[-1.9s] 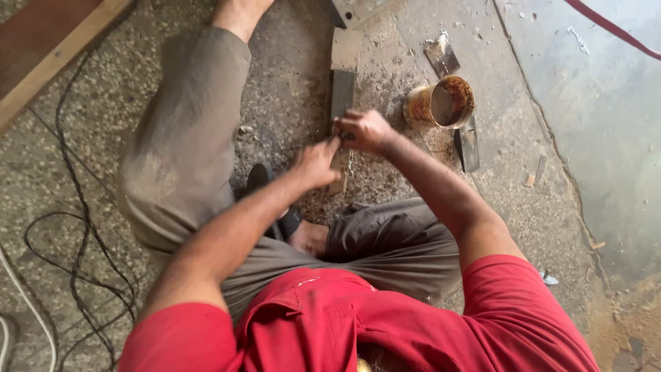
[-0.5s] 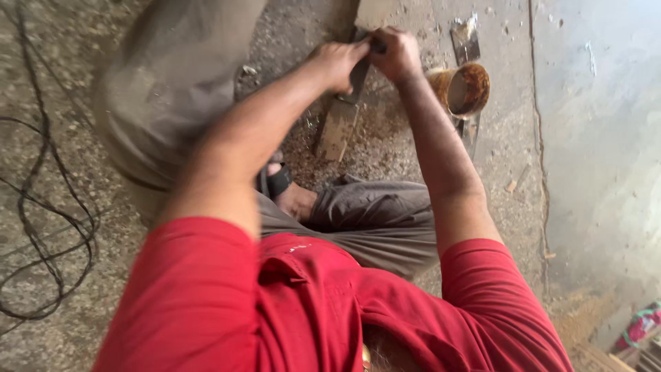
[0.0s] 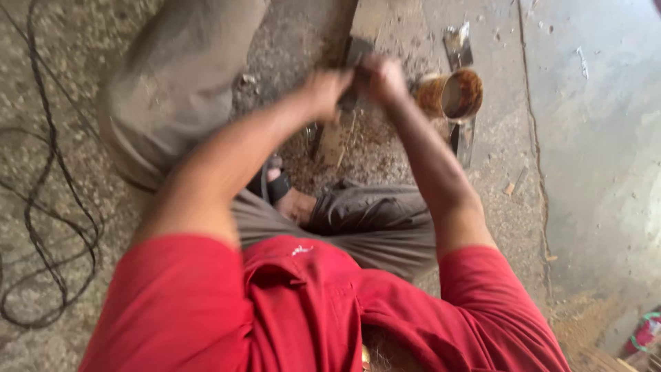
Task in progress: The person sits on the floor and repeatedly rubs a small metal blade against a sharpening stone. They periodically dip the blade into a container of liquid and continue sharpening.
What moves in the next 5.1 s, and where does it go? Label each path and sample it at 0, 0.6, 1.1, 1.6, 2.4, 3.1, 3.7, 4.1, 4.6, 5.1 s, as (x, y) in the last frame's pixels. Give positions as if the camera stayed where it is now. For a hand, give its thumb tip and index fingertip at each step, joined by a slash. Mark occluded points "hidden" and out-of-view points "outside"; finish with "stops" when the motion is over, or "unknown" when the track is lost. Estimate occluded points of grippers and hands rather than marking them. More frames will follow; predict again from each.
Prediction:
small dark metal blade: (360, 74) (368, 63) (372, 44) (365, 80) (366, 86) (363, 53) (347, 109) (349, 107) (362, 76) (373, 47)
left hand: (336, 130)/(346, 73) (343, 117)/(355, 70) (344, 110)/(359, 59) (348, 115)/(360, 58) (350, 128)/(361, 75) (346, 124)/(350, 70) (343, 136)/(346, 80) (342, 132)/(347, 78) (343, 124)/(352, 74) (345, 111)/(357, 60)
right hand: (354, 75)/(358, 69) (360, 72)/(361, 66) (361, 63)/(366, 54) (363, 65)/(366, 62) (359, 79)/(362, 74) (353, 73)/(355, 69) (347, 84)/(350, 80) (347, 80)/(351, 78) (351, 73)/(357, 74) (360, 62)/(363, 61)

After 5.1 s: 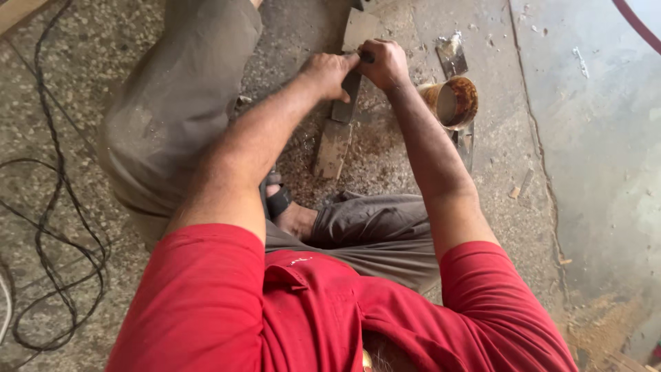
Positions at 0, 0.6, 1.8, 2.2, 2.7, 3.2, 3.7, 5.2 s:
small dark metal blade: (365, 56) (345, 121) (351, 115) (348, 113) (362, 85) (349, 113) (358, 108) (345, 77)
left hand: (342, 119)/(350, 70) (337, 147)/(342, 98) (345, 137)/(347, 86) (342, 135)/(347, 87) (348, 124)/(352, 79) (334, 120)/(331, 80) (340, 104)/(342, 95) (333, 113)/(341, 78)
right hand: (353, 72)/(356, 70) (342, 92)/(348, 95) (353, 82)/(356, 83) (349, 80)/(353, 85) (356, 77)/(357, 81) (347, 119)/(351, 102) (371, 97)/(348, 106) (357, 92)/(346, 73)

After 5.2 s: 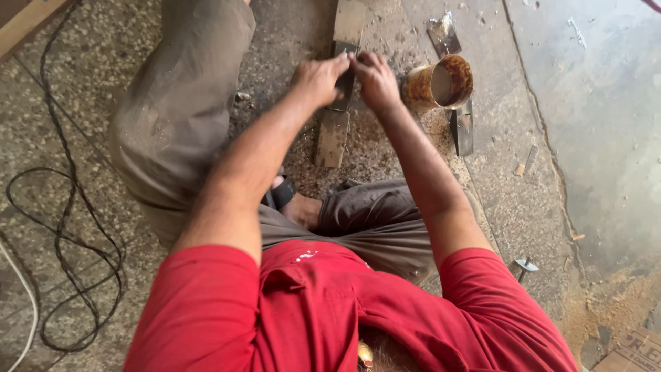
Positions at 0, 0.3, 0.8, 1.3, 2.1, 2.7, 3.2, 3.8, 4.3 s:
small dark metal blade: (346, 74) (346, 117) (351, 82) (350, 72) (351, 65) (347, 122) (350, 109) (350, 63) (348, 110)
left hand: (338, 113)/(343, 75) (339, 129)/(346, 87) (348, 115)/(346, 75) (344, 111)/(347, 70) (345, 105)/(348, 64) (341, 136)/(344, 95) (345, 125)/(348, 82) (345, 101)/(348, 61) (343, 129)/(347, 91)
right hand: (360, 88)/(347, 70) (361, 106)/(350, 86) (364, 97)/(354, 75) (361, 97)/(355, 70) (367, 83)/(354, 60) (359, 108)/(347, 84) (362, 96)/(352, 74) (367, 80)/(354, 54) (363, 102)/(351, 78)

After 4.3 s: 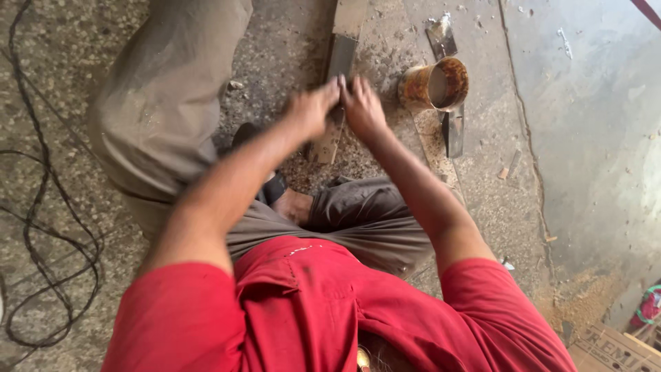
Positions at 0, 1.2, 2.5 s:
small dark metal blade: (340, 100) (347, 92) (355, 97)
left hand: (332, 118)/(341, 80) (344, 121)/(338, 88) (342, 134)/(348, 84)
right hand: (355, 94)/(346, 68) (344, 89)/(343, 69) (351, 107)/(346, 82)

